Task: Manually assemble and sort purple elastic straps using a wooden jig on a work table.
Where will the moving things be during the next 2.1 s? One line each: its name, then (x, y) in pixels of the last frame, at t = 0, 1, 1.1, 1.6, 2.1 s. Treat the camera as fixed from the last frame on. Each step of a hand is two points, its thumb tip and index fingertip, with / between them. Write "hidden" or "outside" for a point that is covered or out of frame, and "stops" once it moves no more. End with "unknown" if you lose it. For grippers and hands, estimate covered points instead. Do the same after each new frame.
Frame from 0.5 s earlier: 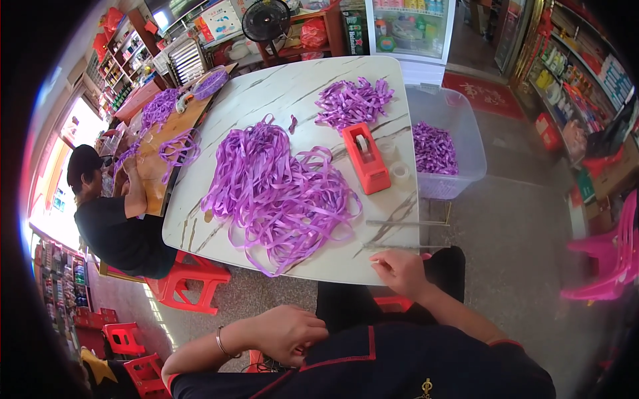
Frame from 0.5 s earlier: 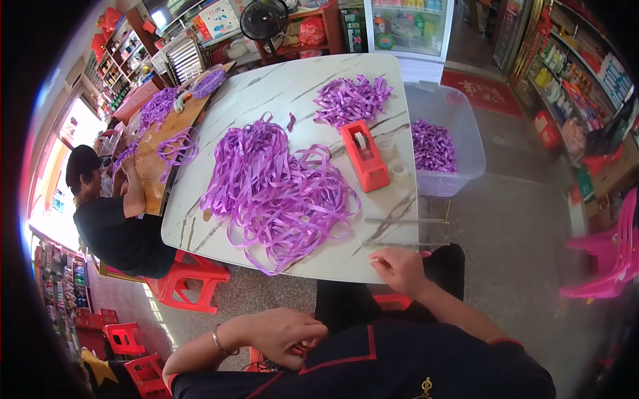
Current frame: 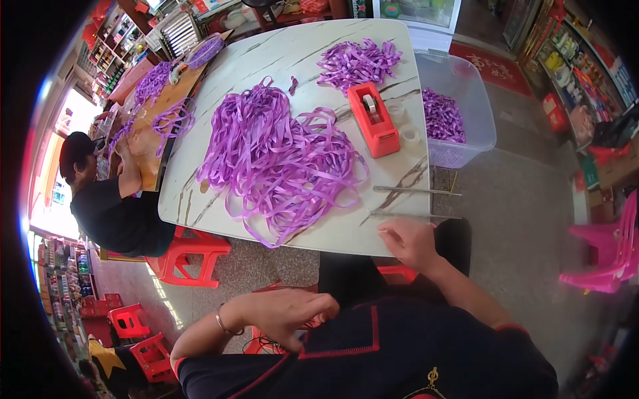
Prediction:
purple elastic strap loop: hidden (329, 167) (336, 164) (541, 201) (539, 248)
left hand: (309, 349)/(328, 316) (302, 359)/(338, 317) (300, 367)/(345, 317) (304, 331)/(339, 287) (455, 272)/(464, 271)
right hand: (385, 234)/(386, 231) (365, 190)/(362, 166) (378, 179)/(372, 153) (573, 204)/(562, 124) (599, 206)/(593, 157)

